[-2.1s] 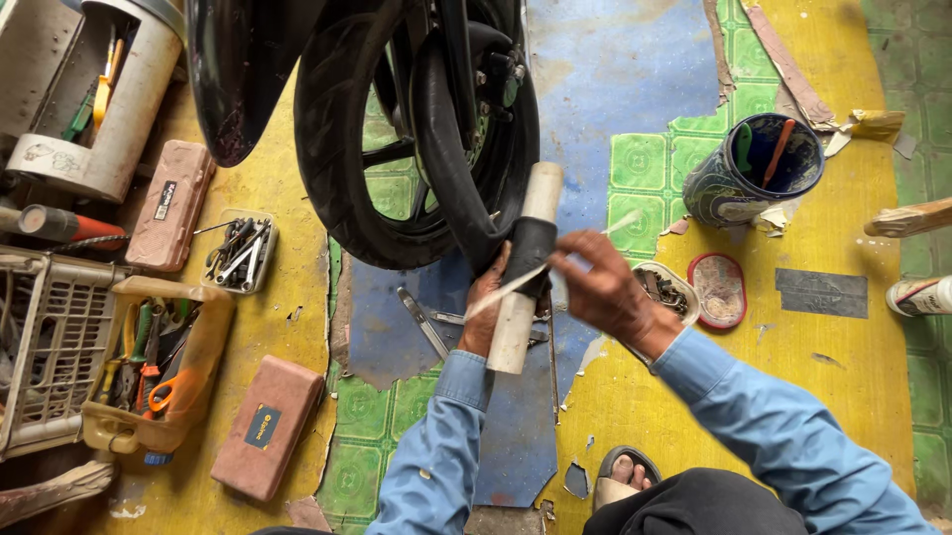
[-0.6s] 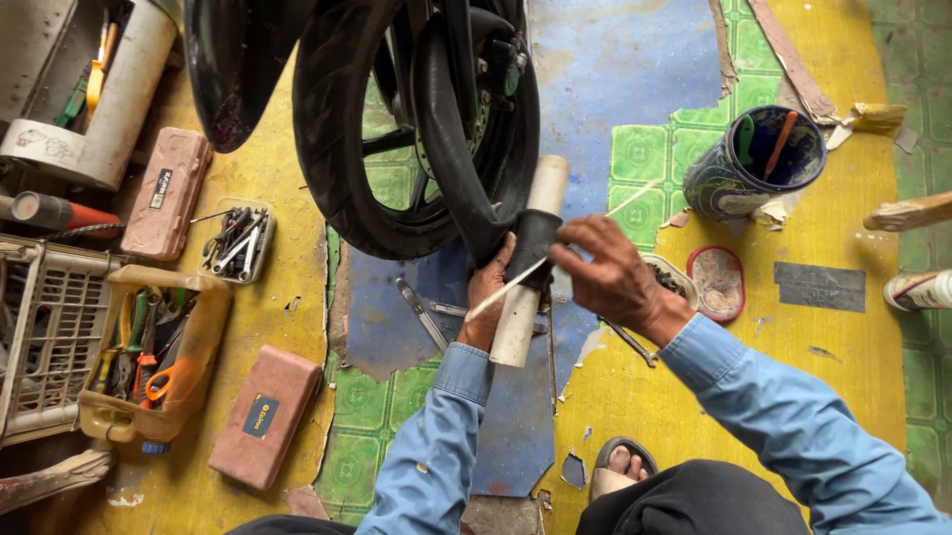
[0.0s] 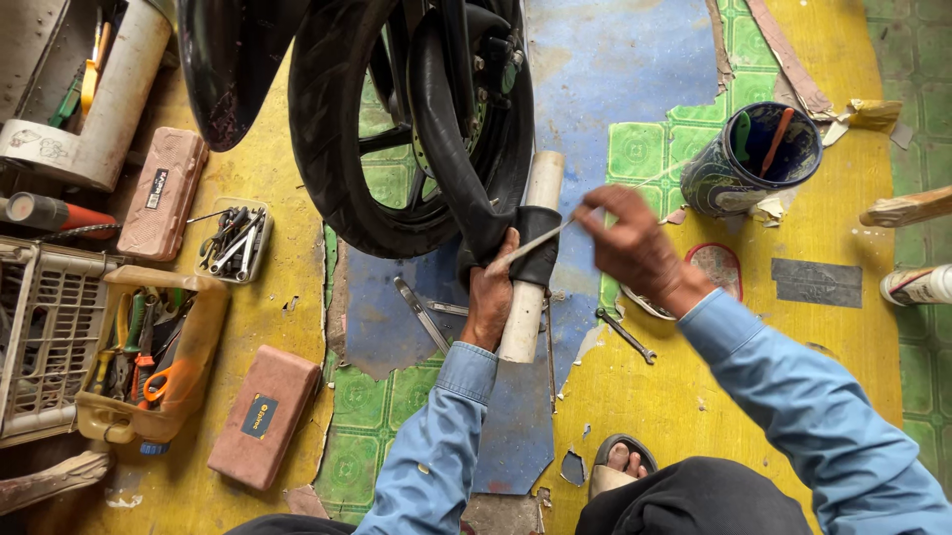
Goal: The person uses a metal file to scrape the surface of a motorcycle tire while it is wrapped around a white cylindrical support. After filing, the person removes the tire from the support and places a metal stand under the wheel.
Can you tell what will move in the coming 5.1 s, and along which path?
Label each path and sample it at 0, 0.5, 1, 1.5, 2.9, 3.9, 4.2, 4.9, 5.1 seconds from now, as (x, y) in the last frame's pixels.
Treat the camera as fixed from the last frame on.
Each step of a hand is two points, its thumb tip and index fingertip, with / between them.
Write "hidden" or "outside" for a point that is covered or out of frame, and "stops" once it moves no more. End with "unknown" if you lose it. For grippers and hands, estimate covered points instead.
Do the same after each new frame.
thin metal file blade: (565, 226) (562, 237) (565, 243) (557, 240) (559, 244) (559, 235) (554, 247) (553, 241) (543, 258)
left hand: (513, 240)/(528, 240) (512, 249)/(517, 231) (501, 233)/(537, 245) (496, 234)/(535, 250) (506, 239)/(527, 242) (506, 241)/(525, 246) (508, 246)/(522, 245) (495, 234)/(536, 245) (492, 237)/(534, 249)
right hand: (592, 231)/(571, 228) (591, 244)/(569, 235) (585, 248)/(569, 239) (574, 240)/(562, 235) (585, 255)/(564, 243) (577, 245)/(562, 237) (578, 249)/(562, 243) stops

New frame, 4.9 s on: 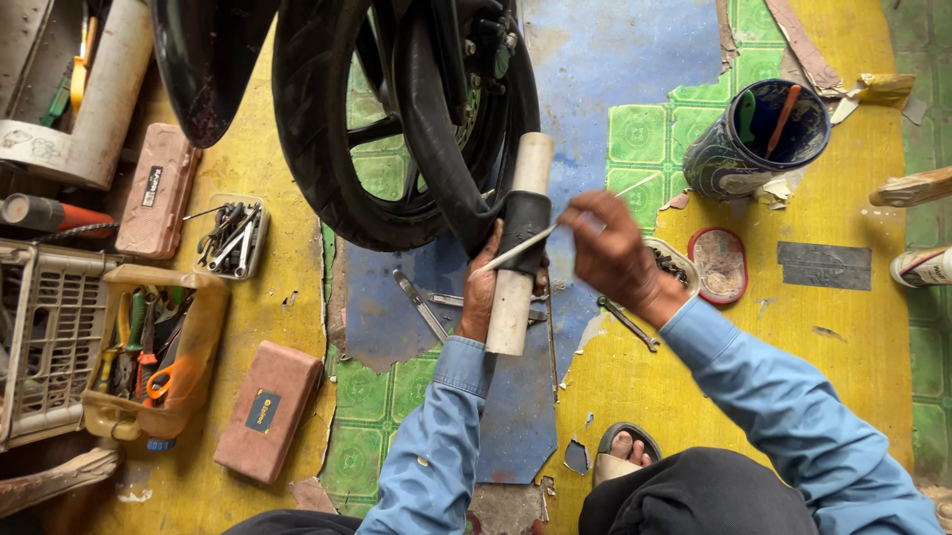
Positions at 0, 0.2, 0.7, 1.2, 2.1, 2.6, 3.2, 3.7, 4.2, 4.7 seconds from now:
thin metal file blade: (552, 230) (542, 247) (543, 246) (549, 238) (585, 223) (559, 245) (552, 243) (548, 249) (549, 225) (549, 242)
right hand: (575, 236)/(556, 229) (574, 239)/(554, 235) (570, 238)/(554, 237) (577, 230)/(559, 229) (597, 240)/(598, 233) (570, 260)/(570, 255) (563, 256)/(567, 260) (557, 250)/(560, 252) (563, 230)/(562, 224) (568, 237)/(563, 228)

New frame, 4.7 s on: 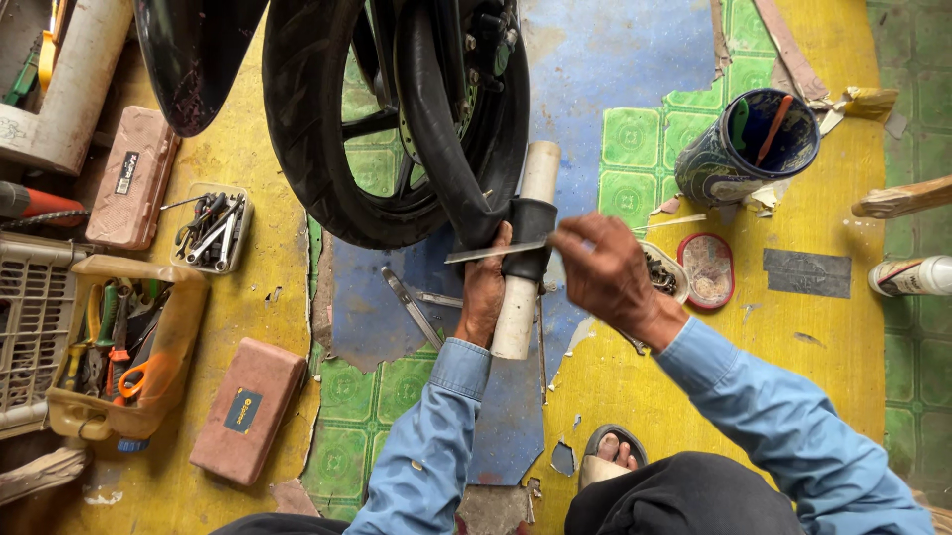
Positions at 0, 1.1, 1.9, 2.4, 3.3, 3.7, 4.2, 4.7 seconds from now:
thin metal file blade: (543, 244) (545, 245) (555, 233) (552, 229) (531, 259) (551, 224) (547, 228) (544, 235)

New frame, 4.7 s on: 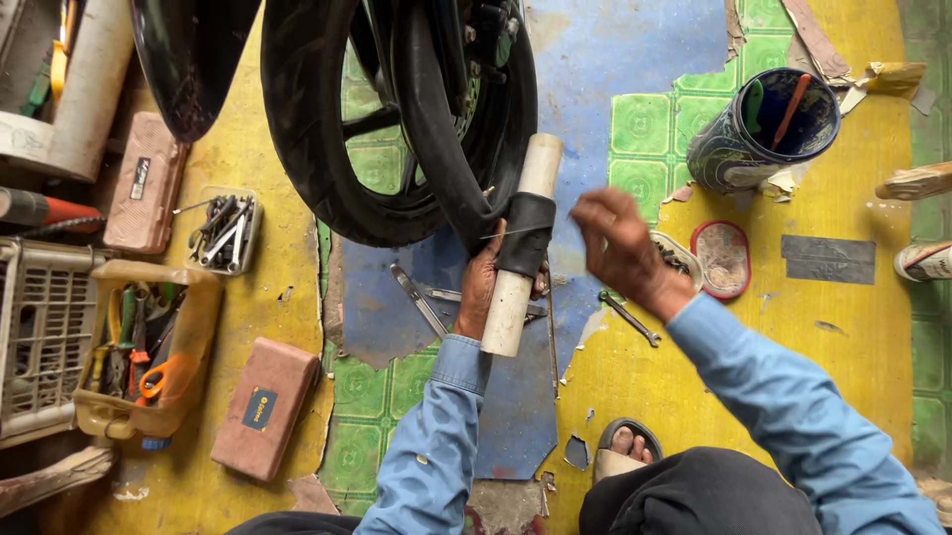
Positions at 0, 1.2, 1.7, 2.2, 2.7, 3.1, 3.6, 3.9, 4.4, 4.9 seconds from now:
thin metal file blade: (552, 227) (572, 230) (569, 237) (578, 225) (553, 255) (562, 232) (601, 195) (570, 224) (571, 213) (555, 227)
right hand: (574, 227)/(567, 218) (546, 241)/(553, 227) (553, 236)/(550, 226) (552, 229)/(548, 224) (552, 246)/(561, 232) (557, 234)/(570, 224) (600, 219)/(592, 207) (586, 235)/(577, 219) (582, 222)/(580, 210) (579, 227)/(555, 226)

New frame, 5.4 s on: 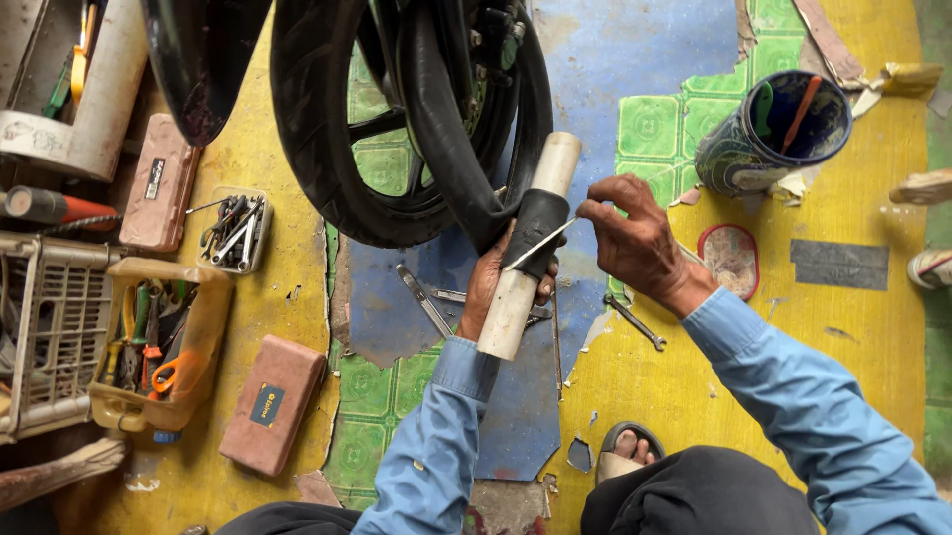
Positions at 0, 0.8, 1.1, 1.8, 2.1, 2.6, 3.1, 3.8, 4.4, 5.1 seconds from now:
thin metal file blade: (568, 224) (557, 249) (550, 247) (562, 244) (574, 226) (566, 233) (570, 235) (563, 234) (553, 238) (545, 245)
white plastic pipe: (518, 279) (524, 285) (532, 284) (536, 287) (534, 282) (533, 278) (537, 275) (536, 274) (537, 279) (533, 281)
left hand: (504, 225)/(555, 241) (504, 223)/(538, 230) (519, 233)/(538, 231) (524, 238)/(532, 227) (520, 227)/(541, 234) (512, 224)/(537, 229) (510, 221)/(529, 224) (511, 221)/(525, 212) (515, 222)/(532, 223) (510, 230)/(528, 229)

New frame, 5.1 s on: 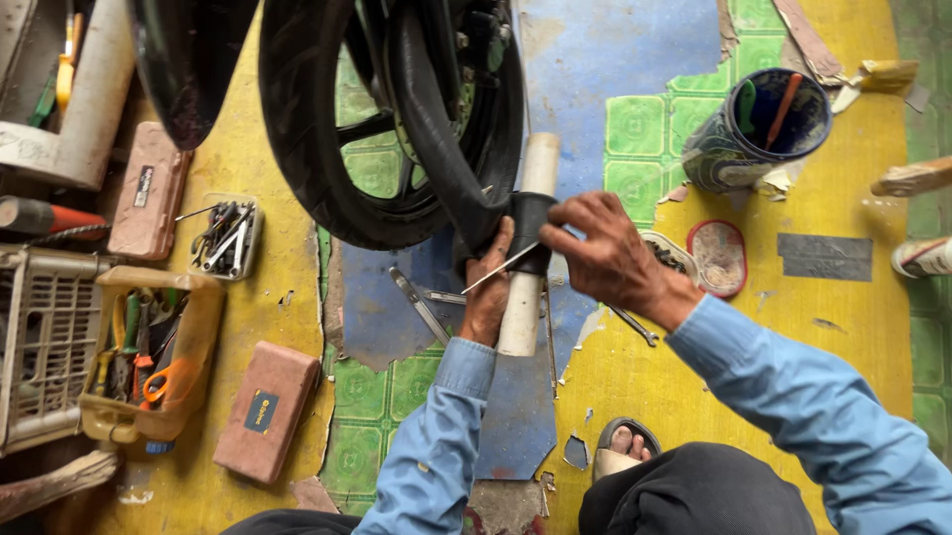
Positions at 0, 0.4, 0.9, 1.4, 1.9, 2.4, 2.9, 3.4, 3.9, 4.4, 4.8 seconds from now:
thin metal file blade: (537, 244) (551, 235) (548, 239) (540, 237) (536, 245) (535, 252) (538, 246) (534, 252) (532, 249) (534, 248) (552, 225)
white plastic pipe: (527, 281) (524, 278) (513, 278) (505, 276) (506, 277) (506, 280) (512, 279) (510, 280) (514, 278) (520, 278) (525, 276)
left hand: (502, 230)/(520, 229) (503, 224)/(531, 227) (487, 219)/(537, 229) (488, 226)/(528, 229) (493, 225)/(534, 228) (493, 228)/(532, 230) (490, 224)/(537, 232) (491, 223)/(540, 233) (497, 220)/(535, 235) (503, 224)/(530, 223) (511, 235)/(514, 211)

